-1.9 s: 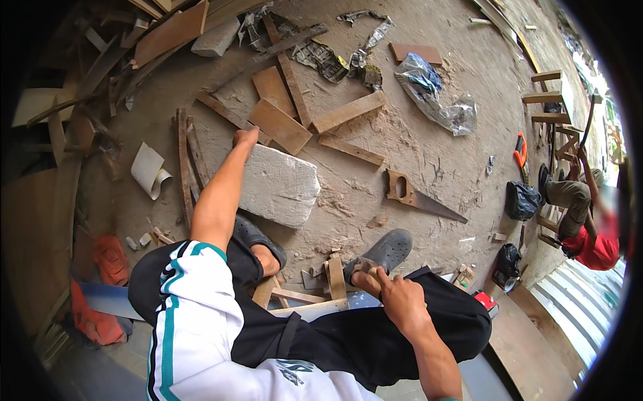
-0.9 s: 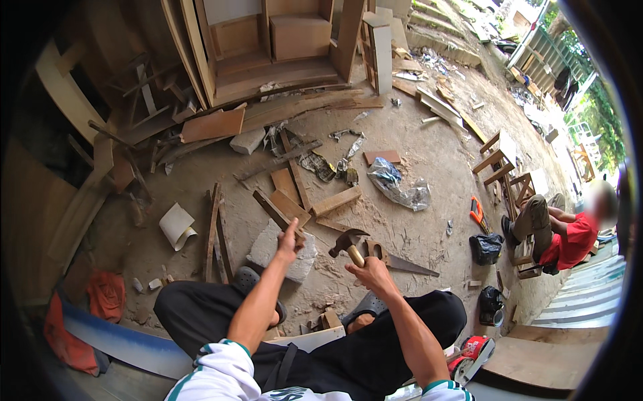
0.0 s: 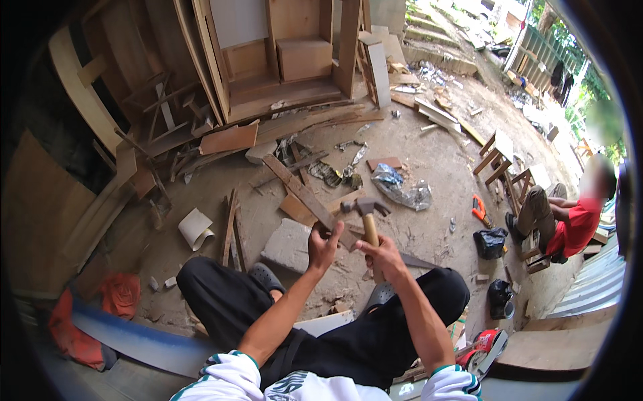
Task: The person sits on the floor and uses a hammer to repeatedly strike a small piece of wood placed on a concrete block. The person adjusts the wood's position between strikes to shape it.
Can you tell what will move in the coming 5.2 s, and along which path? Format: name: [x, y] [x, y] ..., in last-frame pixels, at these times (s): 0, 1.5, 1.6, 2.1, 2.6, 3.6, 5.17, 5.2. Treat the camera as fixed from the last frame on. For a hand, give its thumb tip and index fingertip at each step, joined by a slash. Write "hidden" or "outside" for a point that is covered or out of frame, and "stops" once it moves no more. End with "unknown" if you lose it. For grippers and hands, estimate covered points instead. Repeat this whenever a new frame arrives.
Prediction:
narrow wooden slat: [310, 200] [311, 209] [315, 207] [336, 215] [308, 252] [309, 252] stops
claw hammer with wooden handle: [369, 224] [387, 221] [388, 224] [387, 260] [370, 273] [350, 275] [343, 281] [345, 282]
left hand: [342, 223]/[335, 227] [300, 202]/[300, 206] [304, 200]/[304, 202] [336, 199]/[340, 208] [313, 260]/[312, 248] [316, 251]/[310, 248] [311, 239]/[308, 229] [312, 239]/[308, 229]
right hand: [356, 242]/[364, 243] [373, 239]/[377, 233] [374, 243]/[378, 237] [376, 280]/[384, 278] [363, 283]/[366, 288] [343, 282]/[348, 285] [337, 286]/[339, 292] [337, 287]/[340, 293]

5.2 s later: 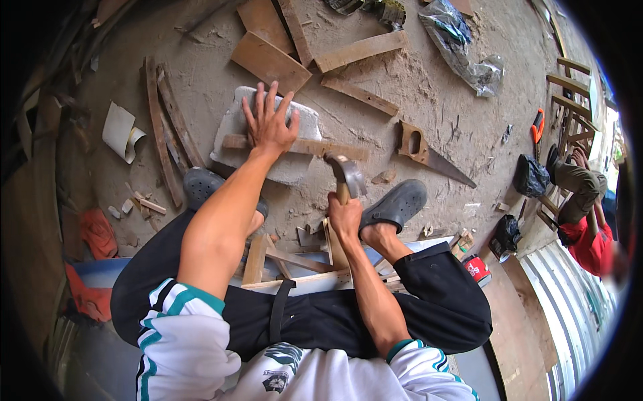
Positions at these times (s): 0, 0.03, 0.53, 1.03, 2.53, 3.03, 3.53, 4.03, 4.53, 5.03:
narrow wooden slat: [297, 146] [297, 145] [296, 146] [297, 145] [293, 144] [297, 145] [307, 132] [365, 194] [356, 270] [372, 302]
claw hammer with wooden handle: [345, 185] [347, 185] [364, 193] [345, 186] [367, 190] [368, 186] [424, 255] [442, 288] [440, 322] [441, 317]
left hand: [295, 113]/[288, 92] [295, 113]/[288, 91] [296, 111]/[287, 86] [299, 111]/[291, 85] [298, 111]/[291, 86] [300, 112]/[294, 91] [310, 141]/[309, 123] [353, 209]/[363, 181] [341, 311]/[356, 247] [374, 323]/[359, 281]
right hand: [334, 195]/[336, 201] [334, 194]/[337, 201] [340, 192]/[341, 205] [329, 195]/[330, 205] [343, 187]/[344, 197] [350, 192]/[355, 206] [402, 263]/[405, 275] [417, 297]/[416, 304] [420, 334]/[414, 324] [422, 337]/[428, 322]

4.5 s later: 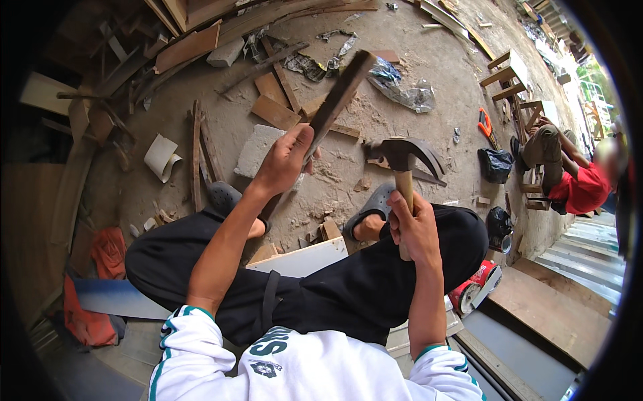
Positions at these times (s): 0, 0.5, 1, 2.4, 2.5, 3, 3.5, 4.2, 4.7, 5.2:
narrow wooden slat: [318, 125] [325, 121] [330, 126] [308, 122] [304, 122] [293, 131] [292, 155] [294, 157] stops
claw hammer with wooden handle: [404, 181] [402, 177] [406, 173] [409, 153] [408, 149] [384, 153] [352, 169] [343, 179] [337, 151] [338, 148]
left hand: [311, 129]/[323, 138] [330, 133]/[318, 119] [343, 142]/[316, 121] [323, 129]/[304, 117] [320, 129]/[303, 116] [304, 138]/[297, 123] [296, 159]/[294, 148] [295, 135]/[289, 128] [295, 140]/[291, 135] [296, 140]/[292, 136]
right hand: [391, 191]/[392, 209] [396, 198]/[404, 205] [394, 185]/[394, 198] [393, 156]/[392, 172] [393, 154]/[391, 170] [373, 160]/[376, 175] [344, 174]/[344, 189] [334, 182]/[334, 196] [331, 156]/[336, 169] [336, 150]/[336, 162]

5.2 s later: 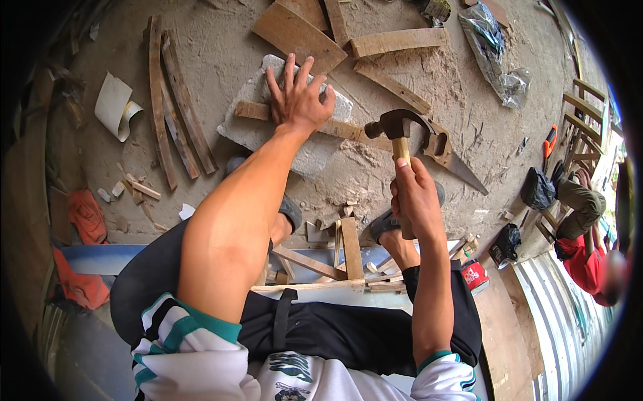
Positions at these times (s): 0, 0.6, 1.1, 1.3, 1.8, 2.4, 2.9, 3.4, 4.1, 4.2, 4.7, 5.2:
claw hammer with wooden handle: [401, 150] [406, 160] [389, 139] [394, 132] [378, 152] [374, 165] [377, 146] [377, 149] [365, 140] [371, 135] [377, 134] [379, 146]
right hand: [400, 158]/[391, 167] [392, 173]/[403, 169] [379, 154]/[394, 139] [377, 142]/[398, 125] [365, 162]/[382, 148] [363, 180]/[380, 158] [363, 162]/[383, 140] [365, 160]/[383, 143] [350, 155]/[373, 138] [357, 152]/[377, 133] [365, 150]/[380, 134] [369, 162]/[382, 137]

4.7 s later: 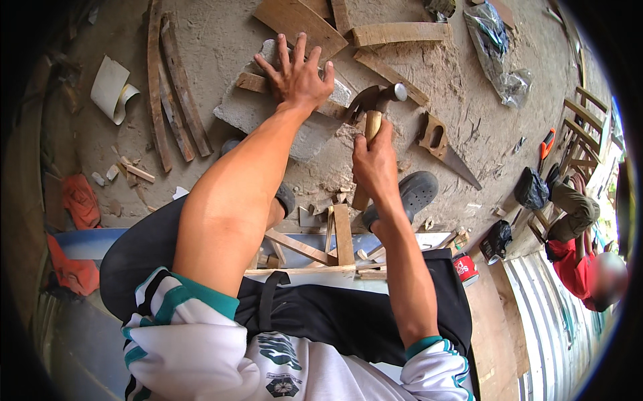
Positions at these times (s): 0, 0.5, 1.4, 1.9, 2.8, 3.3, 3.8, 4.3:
claw hammer with wooden handle: [374, 121] [375, 134] [372, 139] [365, 145] [392, 168] [394, 142] [361, 156] [378, 130]
right hand: [361, 137]/[377, 122] [364, 149]/[378, 125] [365, 153]/[375, 126] [351, 156]/[368, 134] [383, 182]/[381, 175] [381, 152]/[388, 149] [360, 176]/[368, 169] [375, 155]/[389, 130]

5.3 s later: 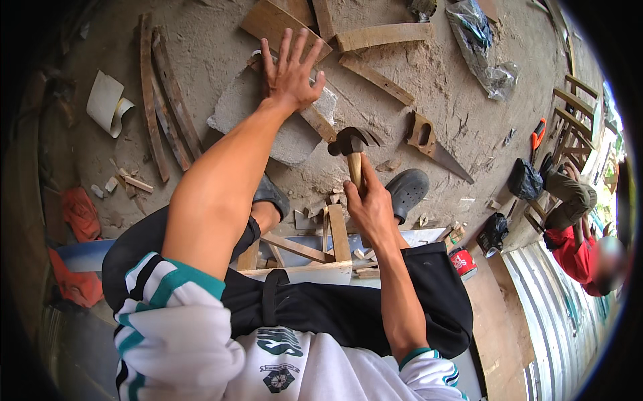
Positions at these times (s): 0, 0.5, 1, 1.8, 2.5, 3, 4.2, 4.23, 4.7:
narrow wooden slat: [299, 103] [302, 102] [308, 111] [308, 103] [311, 110] [305, 110] [310, 108] stops
claw hammer with wooden handle: [355, 163] [349, 170] [374, 178] [381, 172] [394, 149] [381, 144] [361, 115] [358, 124] [375, 129]
left hand: [321, 72]/[322, 41] [322, 69]/[321, 38] [325, 68]/[326, 37] [298, 70]/[274, 46] [302, 83]/[296, 62] [301, 82]/[296, 65] [308, 77]/[300, 65] [309, 77]/[301, 64] [310, 76]/[304, 53]
right hand: [352, 177]/[369, 149] [345, 183]/[360, 160] [357, 191]/[376, 170] [367, 181]/[385, 168] [378, 154]/[386, 142] [371, 156]/[389, 134] [364, 143]/[373, 106] [365, 150]/[372, 116] [367, 152]/[383, 115]

